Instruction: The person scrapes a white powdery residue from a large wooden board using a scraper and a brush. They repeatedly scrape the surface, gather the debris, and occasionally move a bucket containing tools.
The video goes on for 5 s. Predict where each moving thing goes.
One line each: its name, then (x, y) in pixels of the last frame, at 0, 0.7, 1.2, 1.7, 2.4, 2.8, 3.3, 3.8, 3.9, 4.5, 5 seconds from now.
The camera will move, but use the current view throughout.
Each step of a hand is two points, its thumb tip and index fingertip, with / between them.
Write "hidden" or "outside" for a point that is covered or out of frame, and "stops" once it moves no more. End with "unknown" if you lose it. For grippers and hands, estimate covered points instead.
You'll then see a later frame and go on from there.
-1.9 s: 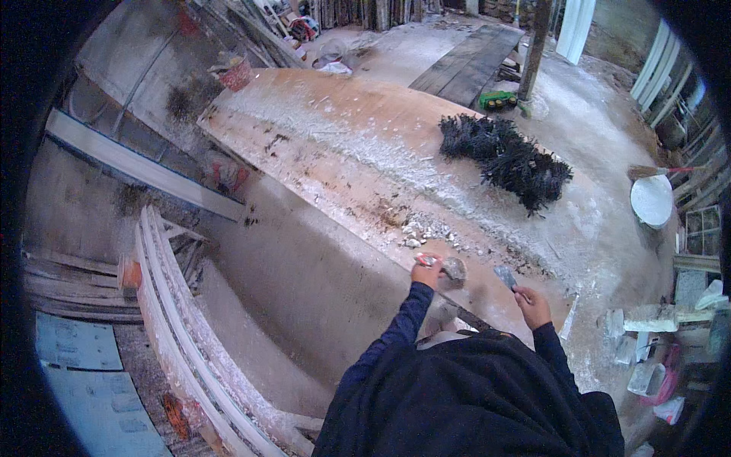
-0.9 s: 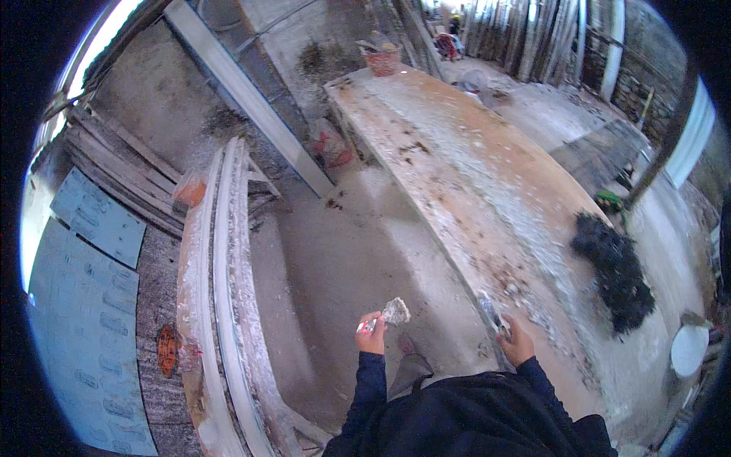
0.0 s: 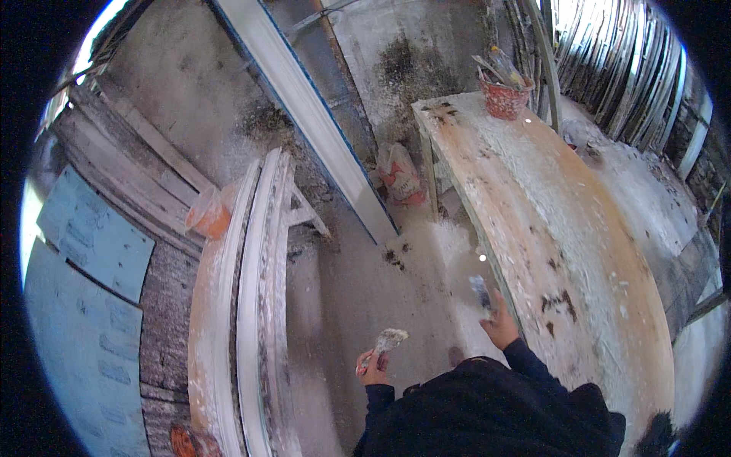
plaster-caked paintbrush: (382, 346) (370, 180) (383, 139) (393, 115) (416, 106) (419, 108) (425, 106) (419, 94) (421, 101) (420, 99) (428, 101)
metal putty scraper: (483, 296) (446, 178) (421, 123) (421, 117) (422, 124) (421, 120) (447, 113) (453, 116) (449, 113) (446, 109) (439, 107)
left hand: (376, 352)/(371, 352) (364, 183)/(362, 181) (376, 141)/(374, 140) (386, 117)/(385, 116) (413, 109)/(415, 108) (413, 112)/(415, 111) (421, 114)/(425, 110) (417, 98)/(419, 97) (418, 106)/(419, 106) (420, 104)/(420, 103) (425, 103)/(429, 100)
right hand: (483, 322)/(498, 291) (442, 188)/(452, 183) (423, 129)/(426, 122) (418, 124)/(420, 121) (416, 129)/(419, 126) (415, 125)/(418, 120) (437, 117)/(443, 116) (442, 120)/(450, 118) (438, 118)/(446, 116) (436, 116)/(444, 110) (430, 112)/(433, 112)

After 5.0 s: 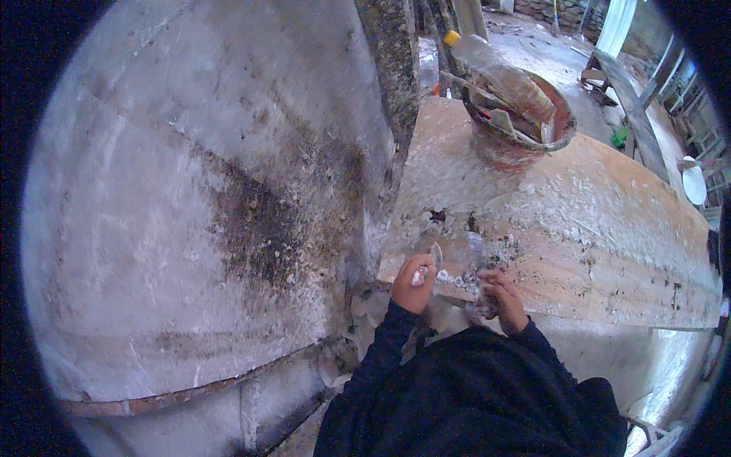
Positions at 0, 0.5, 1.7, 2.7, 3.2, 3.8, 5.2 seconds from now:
plaster-caked paintbrush: (432, 260) (461, 279) (470, 279) (474, 281) (471, 277) (480, 272) (488, 252)
metal putty scraper: (479, 258) (466, 274) (419, 276) (390, 284) (395, 249) (426, 248) (365, 291)
left hand: (435, 270)/(432, 257) (452, 288)/(451, 249) (417, 300)/(406, 278) (395, 303)/(389, 287) (397, 270)/(392, 252) (421, 263)/(421, 249) (372, 314)/(365, 302)
right hand: (489, 290)/(481, 278) (450, 300)/(451, 261) (474, 293)/(483, 281) (477, 290)/(486, 282) (474, 286)/(483, 280) (484, 269)/(494, 267) (490, 247)/(493, 242)

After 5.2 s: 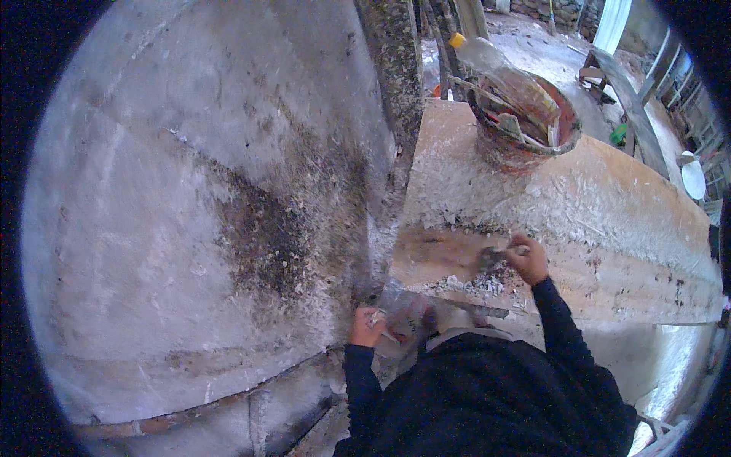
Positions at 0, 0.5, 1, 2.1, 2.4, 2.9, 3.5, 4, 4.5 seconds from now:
plaster-caked paintbrush: (498, 256) (430, 276) (415, 276) (524, 288) (523, 289) (515, 288) (511, 285) (505, 287) (501, 288)
metal putty scraper: (375, 297) (355, 285) (360, 282) (373, 289) (376, 294) (385, 300) (396, 299) (404, 302) (414, 304)
left hand: (382, 320)/(375, 308) (339, 314)/(327, 307) (336, 306)/(334, 303) (364, 300)/(362, 284) (357, 313)/(365, 298) (376, 323)/(381, 307) (394, 318)/(394, 303) (406, 326)/(402, 309) (424, 325)/(411, 307)
right hand: (500, 251)/(503, 245) (440, 275)/(443, 269) (427, 280)/(432, 272) (533, 292)/(536, 290) (532, 295)/(535, 294) (523, 296)/(527, 294) (518, 294)/(523, 292) (514, 296)/(518, 294) (510, 298)/(516, 293)

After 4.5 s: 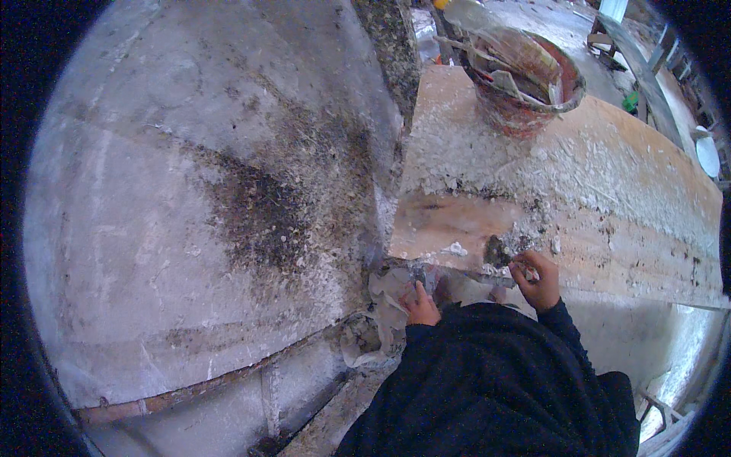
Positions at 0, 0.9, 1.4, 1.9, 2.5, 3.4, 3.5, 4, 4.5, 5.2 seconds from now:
plaster-caked paintbrush: (504, 256) (512, 255) (509, 260) (512, 262) (524, 263) (525, 267) (522, 268) (533, 271) (528, 271) (525, 271)
metal putty scraper: (418, 275) (410, 273) (409, 259) (410, 257) (402, 259) (399, 264) (411, 265) (423, 261) (411, 262) (413, 259)
left hand: (430, 296)/(415, 278) (401, 298)/(405, 280) (384, 275)/(397, 261) (390, 263)/(398, 248) (384, 264)/(394, 253) (386, 271)/(396, 256) (393, 272)/(404, 257) stops
right hand: (514, 267)/(519, 262) (521, 268)/(526, 263) (518, 272)/(523, 266) (520, 275)/(524, 271) (529, 277)/(533, 273) (530, 282)/(534, 276) (530, 282)/(534, 276) (538, 285)/(542, 281) (536, 287)/(540, 283) (532, 287)/(537, 282)

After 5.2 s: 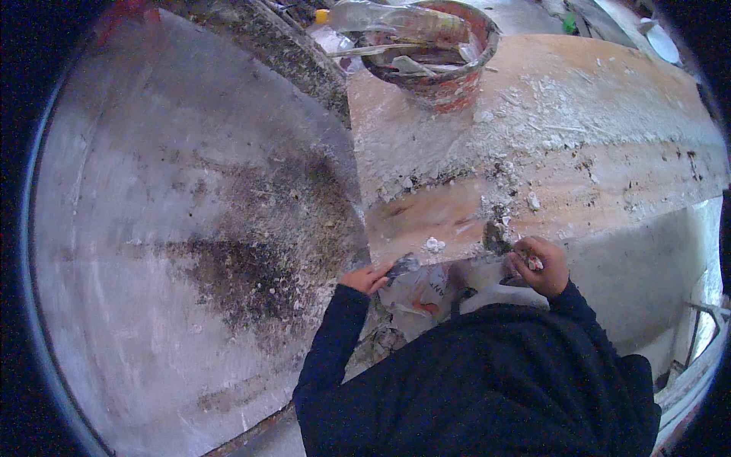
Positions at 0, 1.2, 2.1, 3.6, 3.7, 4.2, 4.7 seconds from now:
plaster-caked paintbrush: (504, 243) (504, 245) (500, 241) (427, 256) (426, 256) (563, 216) (562, 227)
metal putty scraper: (401, 266) (402, 272) (449, 248) (389, 271) (391, 271) (420, 270) (456, 277)
left hand: (388, 282)/(393, 264) (390, 288)/(392, 271) (435, 267)/(433, 249) (387, 297)/(377, 289) (388, 296)/(379, 289) (409, 294)/(403, 280) (441, 296)/(441, 276)
right hand: (517, 256)/(521, 250) (515, 257)/(521, 253) (514, 253)/(518, 248) (444, 256)/(447, 248) (438, 259)/(440, 250) (569, 219)/(571, 211) (570, 227)/(573, 219)

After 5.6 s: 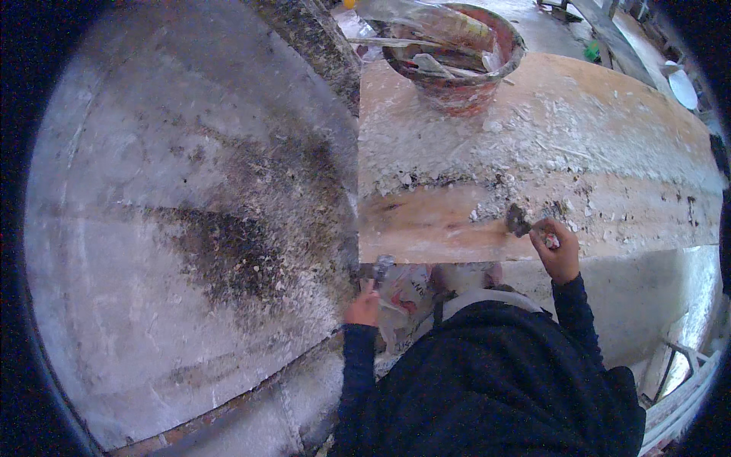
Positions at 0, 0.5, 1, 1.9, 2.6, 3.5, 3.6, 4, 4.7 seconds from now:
plaster-caked paintbrush: (525, 225) (495, 232) (481, 241) (490, 243) (485, 250) (460, 259) (460, 258) (446, 267) (451, 261)
metal putty scraper: (380, 272) (412, 275) (417, 280) (416, 278) (387, 272) (379, 260) (381, 257) (372, 246) (374, 284)
left hand: (375, 295)/(369, 280) (423, 301)/(408, 282) (431, 301)/(415, 284) (434, 297)/(415, 283) (395, 296)/(383, 279) (387, 280)/(380, 266) (387, 281)/(380, 266) (385, 270)/(373, 255) (380, 304)/(372, 290)
right hand: (535, 233)/(539, 229) (507, 241)/(510, 234) (493, 250)/(495, 243) (503, 253)/(505, 245) (496, 260)/(496, 252) (473, 267)/(475, 259) (472, 268)/(474, 259) (457, 275)/(458, 267) (464, 271)/(464, 262)

